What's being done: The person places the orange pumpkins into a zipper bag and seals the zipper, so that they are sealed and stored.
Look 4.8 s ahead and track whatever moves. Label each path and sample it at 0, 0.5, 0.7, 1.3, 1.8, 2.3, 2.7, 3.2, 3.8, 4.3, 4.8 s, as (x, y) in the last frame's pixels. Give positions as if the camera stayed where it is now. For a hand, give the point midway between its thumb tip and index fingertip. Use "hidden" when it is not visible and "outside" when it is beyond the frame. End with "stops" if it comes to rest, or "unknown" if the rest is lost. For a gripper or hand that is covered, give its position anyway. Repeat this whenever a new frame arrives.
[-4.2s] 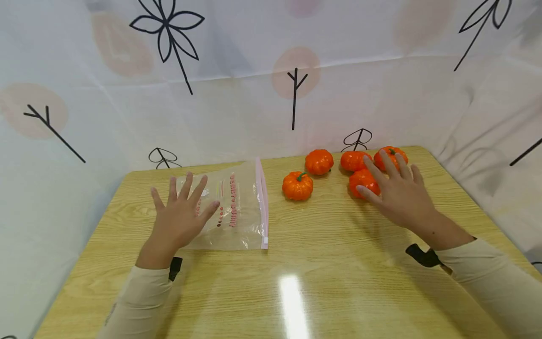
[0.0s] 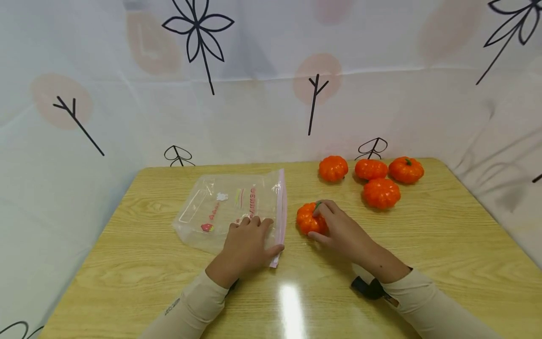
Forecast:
left hand: (285, 235) (286, 240) (285, 242) (282, 241) (281, 242) (279, 246) (277, 249) (279, 248) (281, 244) (286, 242) (286, 237)

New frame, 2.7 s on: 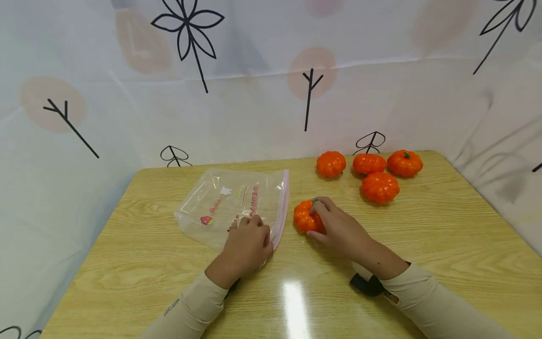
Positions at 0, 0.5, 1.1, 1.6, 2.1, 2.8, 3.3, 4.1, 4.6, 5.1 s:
clear zipper bag with pink seal: (235, 207) (236, 207) (238, 207) (239, 209) (237, 210) (243, 212) (243, 215) (246, 220) stops
small orange pumpkin: (309, 217) (305, 217) (300, 219) (300, 218) (299, 218) (300, 216) (299, 218) (297, 222) stops
left hand: (275, 247) (277, 246) (279, 242) (284, 240) (284, 235) (294, 239) (295, 241) (298, 245) stops
right hand: (318, 226) (315, 226) (310, 229) (310, 229) (309, 229) (309, 227) (306, 230) stops

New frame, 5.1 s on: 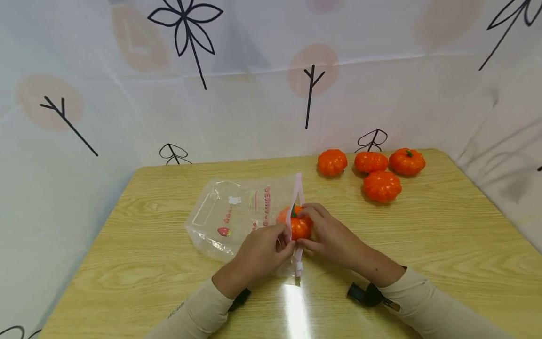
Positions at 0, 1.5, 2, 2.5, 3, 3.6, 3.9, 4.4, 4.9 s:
clear zipper bag with pink seal: (247, 220) (243, 222) (241, 222) (236, 226) stops
small orange pumpkin: (294, 223) (289, 222) (283, 222) (277, 221) (275, 219) stops
right hand: (306, 232) (308, 229) (304, 229) (302, 229) (302, 231) (301, 231) (311, 217) (328, 187) (331, 176)

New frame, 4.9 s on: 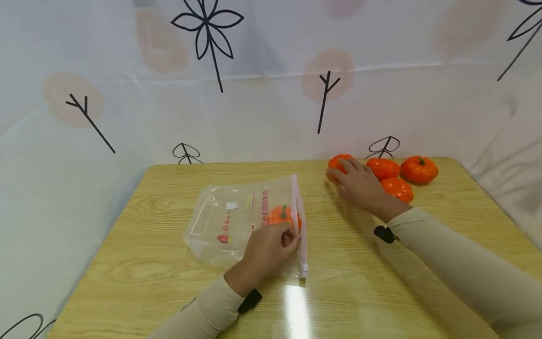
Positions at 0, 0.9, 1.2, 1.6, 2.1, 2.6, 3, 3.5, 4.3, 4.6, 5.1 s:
small orange pumpkin: (342, 167) (341, 168) (342, 169) (343, 172) (343, 176) (339, 183) (336, 191) (335, 203) (330, 215) (327, 214) (321, 216)
right hand: (343, 181) (341, 175) (344, 176) (348, 175) (345, 177) (340, 185) (340, 190) (339, 199) (336, 210) (332, 208) (327, 213)

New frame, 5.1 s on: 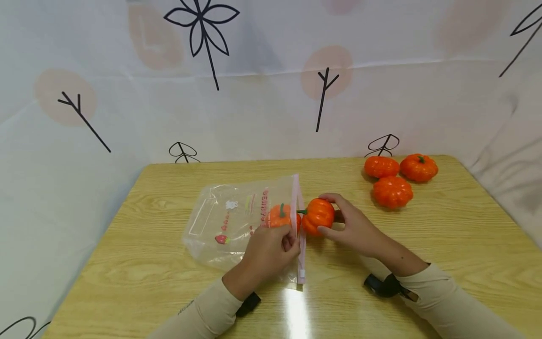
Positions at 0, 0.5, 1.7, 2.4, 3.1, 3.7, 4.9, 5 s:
small orange pumpkin: (319, 218) (315, 219) (314, 221) (312, 223) (311, 224) (311, 224) (302, 226) (301, 225)
left hand: (302, 247) (304, 248) (311, 252) stops
right hand: (326, 213) (324, 217) (326, 220) (324, 224) (324, 225) (325, 227) (319, 228) (320, 228)

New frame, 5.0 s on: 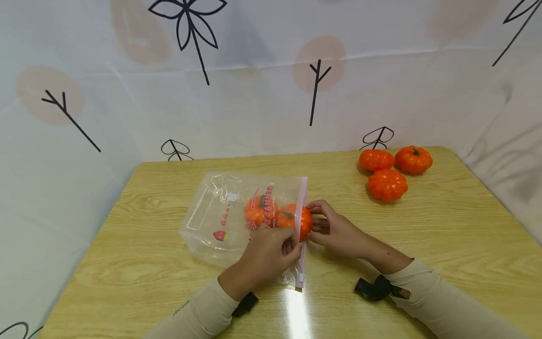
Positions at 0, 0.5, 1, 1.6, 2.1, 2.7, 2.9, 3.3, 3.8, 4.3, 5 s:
small orange pumpkin: (295, 221) (292, 220) (288, 218) (283, 216) (278, 210) stops
right hand: (314, 223) (316, 231) (313, 230) (310, 229) (312, 224) (315, 218) (322, 211) (332, 203) (353, 190) (370, 184) (378, 184)

